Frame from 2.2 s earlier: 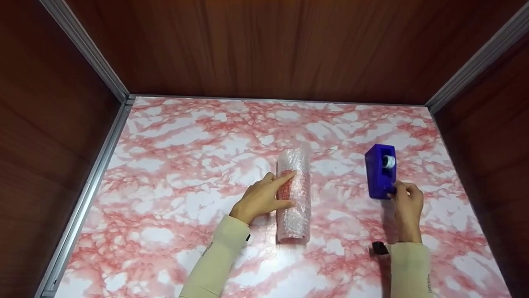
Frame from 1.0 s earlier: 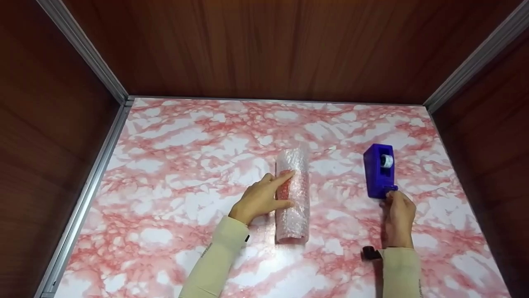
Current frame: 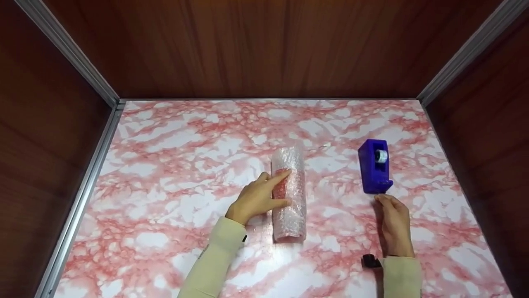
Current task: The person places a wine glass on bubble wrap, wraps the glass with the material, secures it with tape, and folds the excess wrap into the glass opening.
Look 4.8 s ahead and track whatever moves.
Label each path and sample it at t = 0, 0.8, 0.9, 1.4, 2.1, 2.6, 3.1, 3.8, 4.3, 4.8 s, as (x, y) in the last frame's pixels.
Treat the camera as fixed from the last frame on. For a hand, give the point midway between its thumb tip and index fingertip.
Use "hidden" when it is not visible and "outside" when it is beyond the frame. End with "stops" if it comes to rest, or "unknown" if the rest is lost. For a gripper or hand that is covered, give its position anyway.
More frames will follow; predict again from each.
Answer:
piece of clear tape: (378, 195) (349, 185) (343, 183) (316, 175) (289, 179) hidden hidden hidden hidden hidden
right hand: (381, 193) (354, 184) (348, 181) (320, 174) (291, 179) (290, 178) (288, 180) (299, 167) (297, 169) (300, 174)

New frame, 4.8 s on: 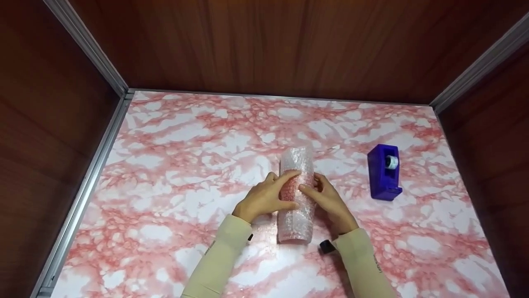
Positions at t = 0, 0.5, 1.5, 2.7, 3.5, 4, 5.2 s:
red wine glass in bubble wrap: (296, 195) (298, 193) (309, 176) (309, 180) (307, 180) (304, 180) (303, 182)
left hand: (304, 186) (307, 184) (303, 169) (302, 172) (299, 180) stops
right hand: (308, 176) (309, 179) (321, 173) (321, 180) (322, 185) (318, 184) (316, 186)

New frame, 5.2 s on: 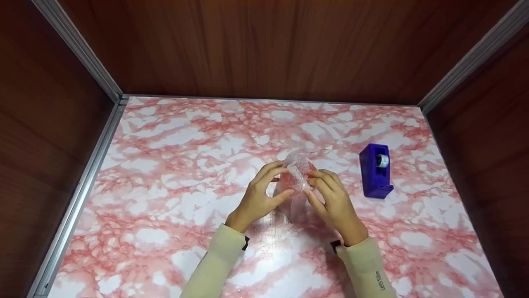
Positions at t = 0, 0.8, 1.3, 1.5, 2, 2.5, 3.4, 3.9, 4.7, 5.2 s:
left hand: (295, 178) (296, 175) (300, 179) (299, 180) (300, 182) (300, 184) (297, 190) (298, 190) (302, 186) (298, 191)
right hand: (310, 185) (309, 185) (309, 185) (308, 185) (307, 178) (304, 179) (300, 175) (300, 182) (304, 178) (302, 182)

